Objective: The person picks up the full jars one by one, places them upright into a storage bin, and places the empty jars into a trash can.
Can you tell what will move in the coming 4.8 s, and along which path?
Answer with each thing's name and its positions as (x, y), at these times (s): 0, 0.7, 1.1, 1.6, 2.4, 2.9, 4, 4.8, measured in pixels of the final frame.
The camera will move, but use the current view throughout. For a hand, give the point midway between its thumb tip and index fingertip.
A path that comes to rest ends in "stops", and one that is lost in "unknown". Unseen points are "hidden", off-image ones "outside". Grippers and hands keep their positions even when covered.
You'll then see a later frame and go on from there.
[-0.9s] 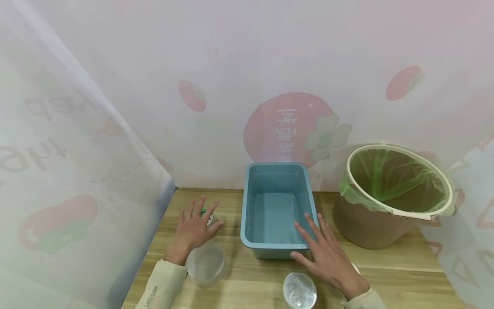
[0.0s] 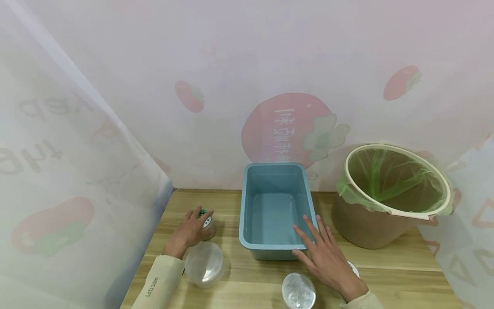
small jar with green and white label: (205, 224) (205, 224) (205, 225) (206, 216) (230, 198) (257, 202) (277, 226) (279, 229)
left hand: (205, 219) (204, 220) (203, 220) (205, 210) (228, 197) (254, 204) (274, 222) (271, 226)

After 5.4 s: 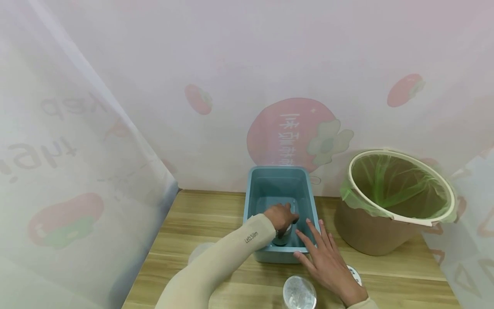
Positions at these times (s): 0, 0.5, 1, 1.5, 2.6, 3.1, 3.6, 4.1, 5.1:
left hand: (279, 227) (284, 224) (279, 222) (271, 226) (254, 238) (238, 242) (222, 245) (218, 257) (213, 263)
right hand: (285, 240) (285, 240) (285, 240) (285, 241) (293, 237) (310, 229) (338, 221) (383, 213) (417, 211)

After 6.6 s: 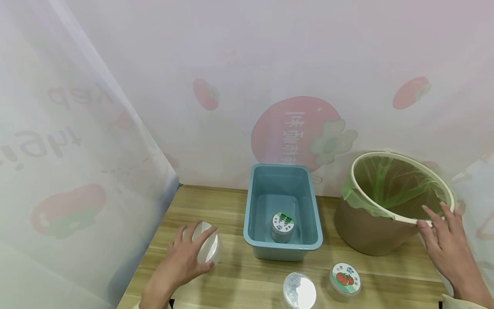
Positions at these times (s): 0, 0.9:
wide empty clear jar: (204, 244) (255, 218)
left hand: (207, 243) (254, 217)

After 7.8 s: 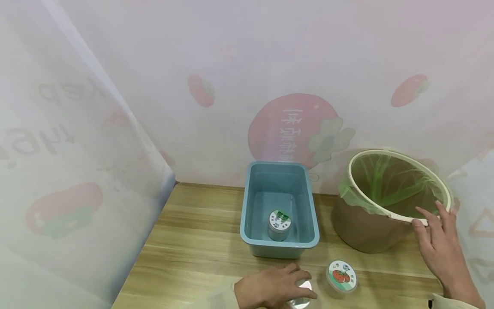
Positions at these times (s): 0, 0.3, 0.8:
small empty clear jar with shiny lid: (300, 293) (302, 287) (312, 262)
left hand: (295, 302) (298, 294) (308, 268)

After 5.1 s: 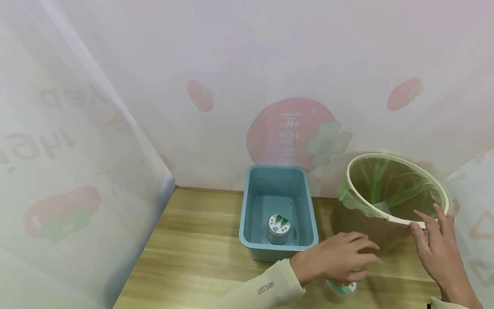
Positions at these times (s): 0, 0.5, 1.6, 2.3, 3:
clear jar with tomato label: (341, 285) (341, 285) (347, 282) (360, 258) (387, 212)
left hand: (365, 267) (358, 290) (344, 289) (360, 262) (387, 217)

